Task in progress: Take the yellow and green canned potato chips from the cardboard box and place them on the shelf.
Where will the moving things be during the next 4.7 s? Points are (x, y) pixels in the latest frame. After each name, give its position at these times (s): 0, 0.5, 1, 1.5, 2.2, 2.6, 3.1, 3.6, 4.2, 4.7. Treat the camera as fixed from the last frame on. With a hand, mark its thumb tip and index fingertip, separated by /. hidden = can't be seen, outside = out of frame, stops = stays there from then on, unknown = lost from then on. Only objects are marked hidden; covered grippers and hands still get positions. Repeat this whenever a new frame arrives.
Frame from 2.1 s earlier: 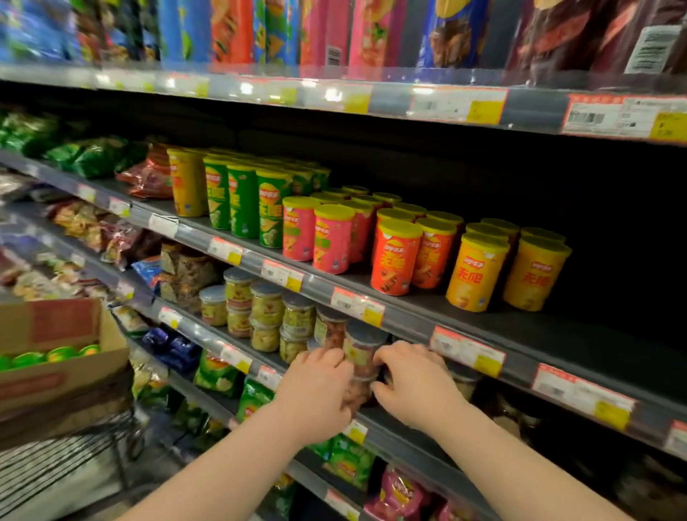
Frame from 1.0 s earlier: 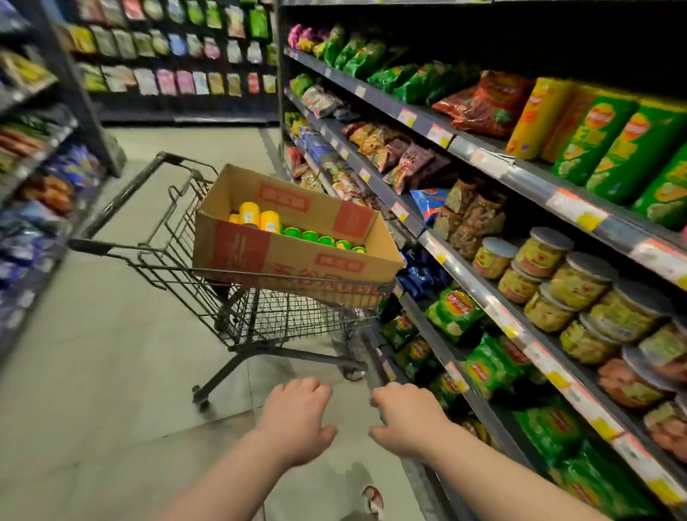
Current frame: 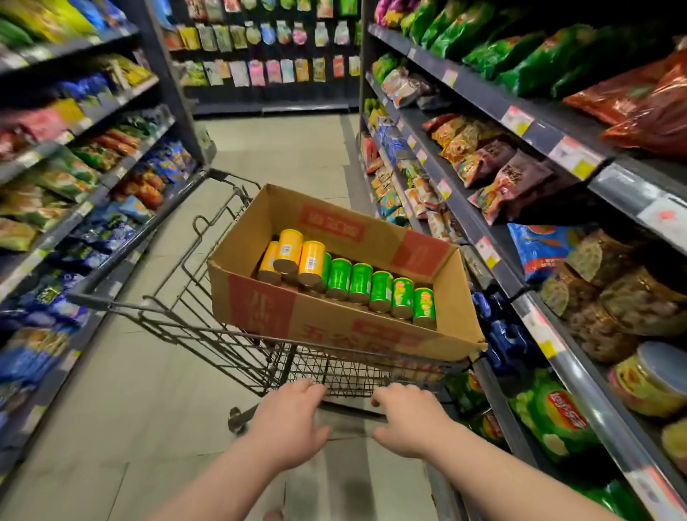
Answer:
yellow chip can: (288, 251) (288, 251) (288, 251) (288, 251) (290, 254) (302, 256) (311, 238) (324, 245) (380, 346) outside
yellow chip can: (311, 263) (311, 263) (311, 263) (311, 263) (312, 268) (327, 266) (337, 243) (352, 259) (413, 399) hidden
left hand: (334, 419)/(330, 380) (300, 298)/(303, 276) (296, 276)/(301, 257) (297, 257)/(291, 239) (301, 253)/(277, 245) (310, 253)/(294, 249) (319, 236)/(313, 233) (328, 242)/(336, 242) (383, 353)/(402, 332) outside
right hand: (371, 424)/(373, 400) (319, 311)/(330, 299) (313, 289)/(324, 279) (315, 270)/(322, 267) (302, 267)/(320, 270) (318, 266)/(336, 267) (323, 243)/(347, 248) (344, 262)/(369, 263) (399, 388)/(452, 409) outside

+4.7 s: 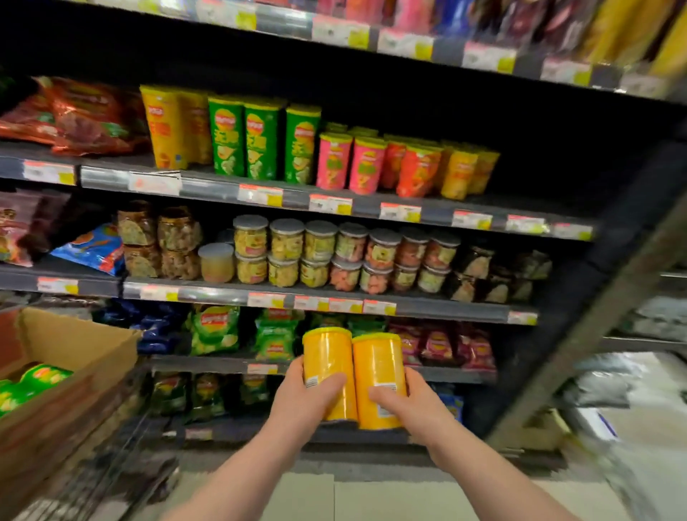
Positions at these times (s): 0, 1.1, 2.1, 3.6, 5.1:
yellow chip can: (330, 374) (463, 257) (467, 193) (472, 188) (484, 171)
yellow chip can: (380, 380) (501, 270) (492, 182) (491, 175) (491, 175)
left hand: (342, 371)/(321, 354) (474, 253)/(453, 240) (477, 195)/(454, 183) (483, 189)/(459, 178) (497, 174)/(475, 158)
right hand: (365, 387)/(380, 370) (488, 268)/(499, 266) (483, 188)/(504, 173) (465, 174)/(465, 138) (482, 163)/(476, 155)

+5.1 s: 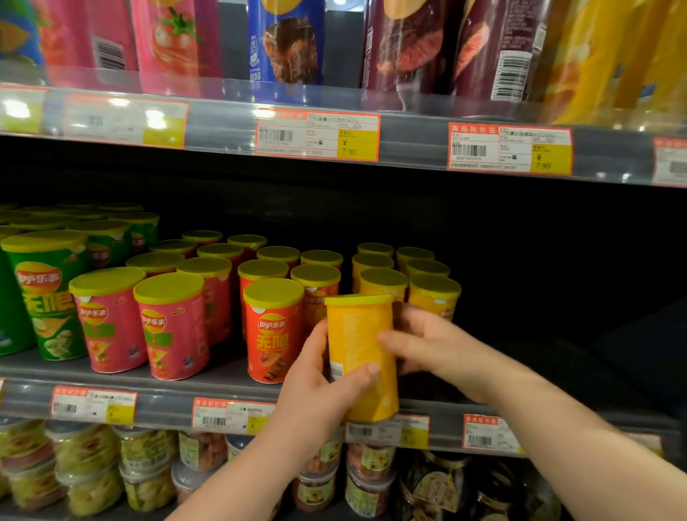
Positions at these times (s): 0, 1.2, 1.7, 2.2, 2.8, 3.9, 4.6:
yellow chip can: (362, 357) (383, 338) (384, 338) (389, 346) hidden hidden hidden
left hand: (384, 372)/(358, 312) (361, 423)/(343, 403) (365, 423)/(344, 369) outside unknown
right hand: (361, 333)/(363, 306) (362, 370)/(396, 335) (369, 376)/(396, 335) outside unknown

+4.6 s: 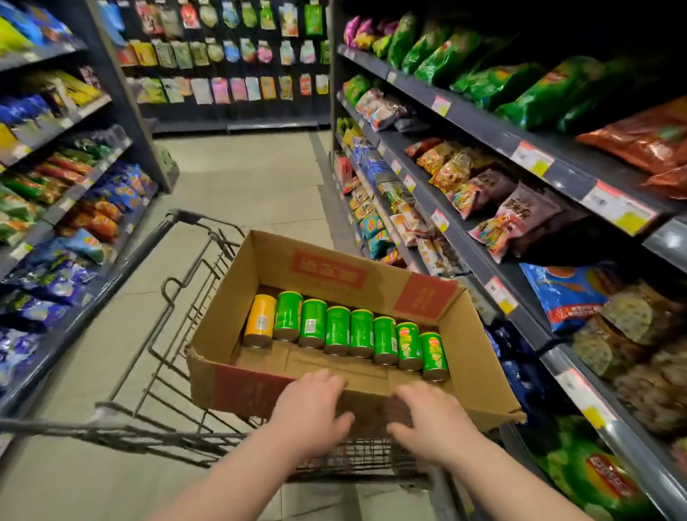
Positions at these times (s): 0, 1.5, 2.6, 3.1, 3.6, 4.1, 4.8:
yellow chip can: (260, 320) (262, 296) (305, 350) (321, 366) (338, 350) (366, 321) (372, 322)
green chip can: (287, 316) (287, 316) (287, 316) (289, 312) (289, 317) (332, 315) (345, 318)
left hand: (355, 407)/(348, 376) (286, 315)/(273, 287) (290, 362)/(284, 361) (285, 323)/(270, 325) (299, 326)/(276, 326) (343, 325)/(326, 321) (356, 326)/(344, 315)
right hand: (385, 419)/(387, 390) (338, 357)/(339, 347) (315, 373)/(314, 349) (322, 388)/(329, 366) (335, 369)/(345, 355) (357, 337)/(371, 335) (362, 335)/(393, 336)

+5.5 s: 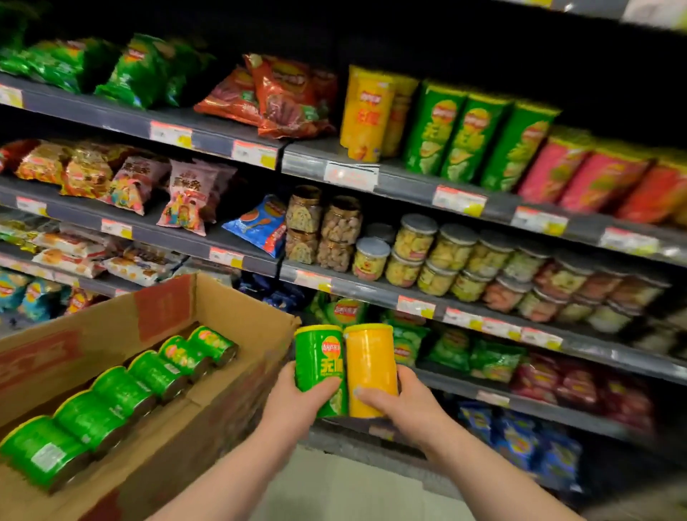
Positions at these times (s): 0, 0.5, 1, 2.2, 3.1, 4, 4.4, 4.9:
yellow chip can: (371, 370) outside outside outside outside outside outside outside
green chip can: (321, 371) (667, 492) outside outside outside outside outside outside
left hand: (345, 380)/(321, 365) (652, 494)/(609, 458) outside outside outside outside outside outside
right hand: (352, 390)/(373, 369) outside outside outside outside outside outside outside

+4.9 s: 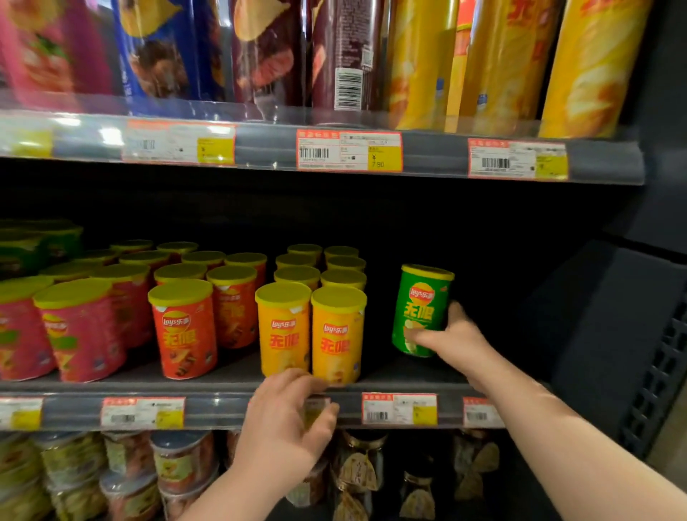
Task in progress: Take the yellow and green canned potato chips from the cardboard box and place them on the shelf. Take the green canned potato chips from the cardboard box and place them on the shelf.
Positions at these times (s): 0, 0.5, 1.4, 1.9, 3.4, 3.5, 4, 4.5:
green chip can: (421, 310) (400, 302) (399, 304) (409, 315) hidden hidden hidden hidden
left hand: (341, 409)/(335, 390) (332, 411)/(326, 401) (342, 416)/(330, 394) outside/(286, 490) unknown
right hand: (403, 334)/(426, 307) (388, 330)/(404, 308) (393, 334)/(410, 308) (357, 440)/(353, 404) unknown

